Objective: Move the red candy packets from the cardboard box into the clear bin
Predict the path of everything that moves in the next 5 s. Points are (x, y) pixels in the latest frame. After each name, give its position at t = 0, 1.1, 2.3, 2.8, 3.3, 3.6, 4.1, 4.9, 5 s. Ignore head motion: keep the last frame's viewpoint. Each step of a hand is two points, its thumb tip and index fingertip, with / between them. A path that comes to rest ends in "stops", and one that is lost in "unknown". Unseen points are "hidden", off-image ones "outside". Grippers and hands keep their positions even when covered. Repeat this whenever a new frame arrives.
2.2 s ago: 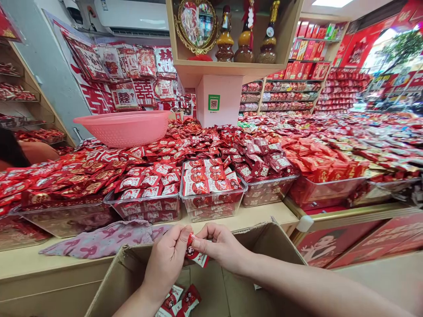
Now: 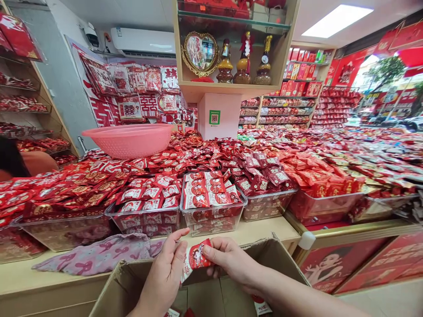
red and white candy packet: (196, 257) (218, 172) (214, 178) stops
red and white candy packet: hidden hidden hidden hidden hidden (188, 264) (195, 253) stops
left hand: (187, 244)/(189, 232) (165, 232)/(166, 231) (168, 237)/(171, 235) (169, 239)/(172, 236) (170, 237)/(173, 235) (191, 249)/(194, 246) (193, 242)/(196, 239) (187, 239)/(191, 251) (187, 239)/(189, 250)
right hand: (204, 250)/(204, 261) (225, 172)/(227, 173) (205, 313)/(197, 315) unknown

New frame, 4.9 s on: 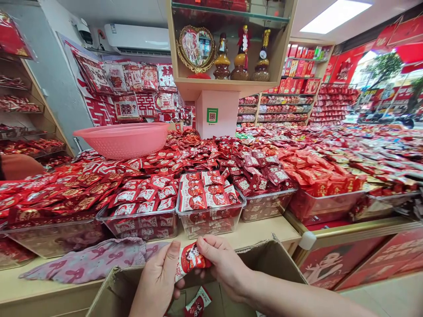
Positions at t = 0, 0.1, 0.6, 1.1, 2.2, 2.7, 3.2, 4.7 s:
red and white candy packet: (191, 259) (189, 261) (189, 259) (224, 189) (228, 192) stops
red and white candy packet: (198, 302) (198, 302) (198, 302) (198, 302) (198, 302) (192, 312) hidden (190, 250)
left hand: (181, 244)/(187, 256) (181, 244)/(185, 256) (179, 243)/(181, 255) (164, 234)/(171, 243) (172, 238)/(176, 249) (172, 240)/(176, 250) (171, 238)/(175, 249) (187, 247)/(195, 244)
right hand: (198, 239)/(196, 258) (197, 240)/(195, 259) (192, 248)/(196, 259) (230, 187)/(229, 183) (224, 194)/(224, 192) outside/(194, 315) unknown

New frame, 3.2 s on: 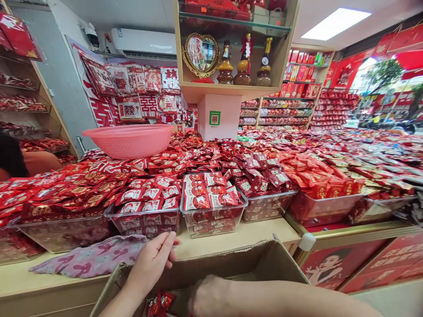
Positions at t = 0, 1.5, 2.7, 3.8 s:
red and white candy packet: hidden (195, 246) (192, 245) (217, 182)
left hand: (176, 235)/(179, 245) (193, 242)/(199, 240) (186, 238)/(187, 240) (178, 237)/(178, 233)

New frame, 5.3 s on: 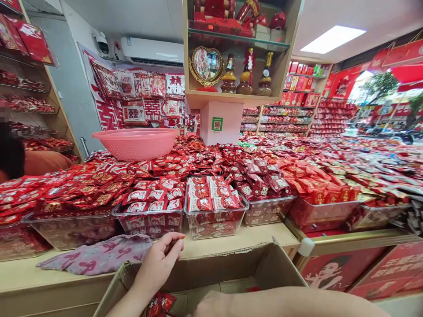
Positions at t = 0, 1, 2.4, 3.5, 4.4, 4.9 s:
red and white candy packet: hidden (203, 259) (199, 248) (234, 184) (234, 187) (234, 188)
left hand: (182, 240)/(185, 237) (209, 253)/(211, 246) (202, 245)/(196, 234) (185, 238)/(185, 234) (184, 241)/(187, 238) (185, 242)/(188, 240)
right hand: outside (208, 233)/(214, 249) (205, 245)/(201, 246) (241, 188)/(245, 193) (238, 187)/(241, 189) (236, 188)/(239, 188)

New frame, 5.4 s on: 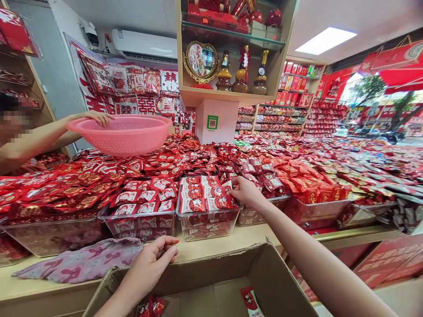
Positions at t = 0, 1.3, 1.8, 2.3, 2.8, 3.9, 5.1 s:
red and white candy packet: (229, 188) (230, 192) (230, 191) (221, 186) (183, 257) (166, 246) (168, 247)
left hand: (176, 246)/(179, 244) (176, 248)/(179, 245) (176, 249)/(180, 245) (176, 246)/(179, 239) (187, 247)/(185, 251) (170, 238)/(169, 240) (174, 238)/(172, 240)
right hand: (232, 191)/(233, 185) (232, 199)/(234, 193) (233, 196)/(233, 188) (226, 189)/(226, 188) (189, 252)/(195, 256) (226, 175)/(225, 174) (216, 175)/(218, 173)

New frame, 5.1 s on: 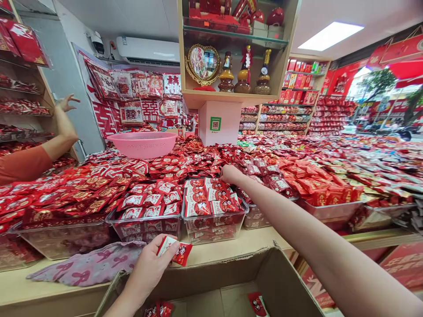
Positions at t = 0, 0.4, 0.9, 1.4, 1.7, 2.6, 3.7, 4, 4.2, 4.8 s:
red and white candy packet: (175, 251) (176, 251) (175, 250) (175, 250) (176, 249) (198, 245) (223, 184) (222, 184) (217, 185) hidden
left hand: (180, 242)/(179, 243) (180, 241)/(179, 243) (180, 242)/(179, 243) (180, 241)/(179, 242) (179, 241)/(178, 242) (181, 242)/(185, 235) (185, 249)/(186, 246) stops

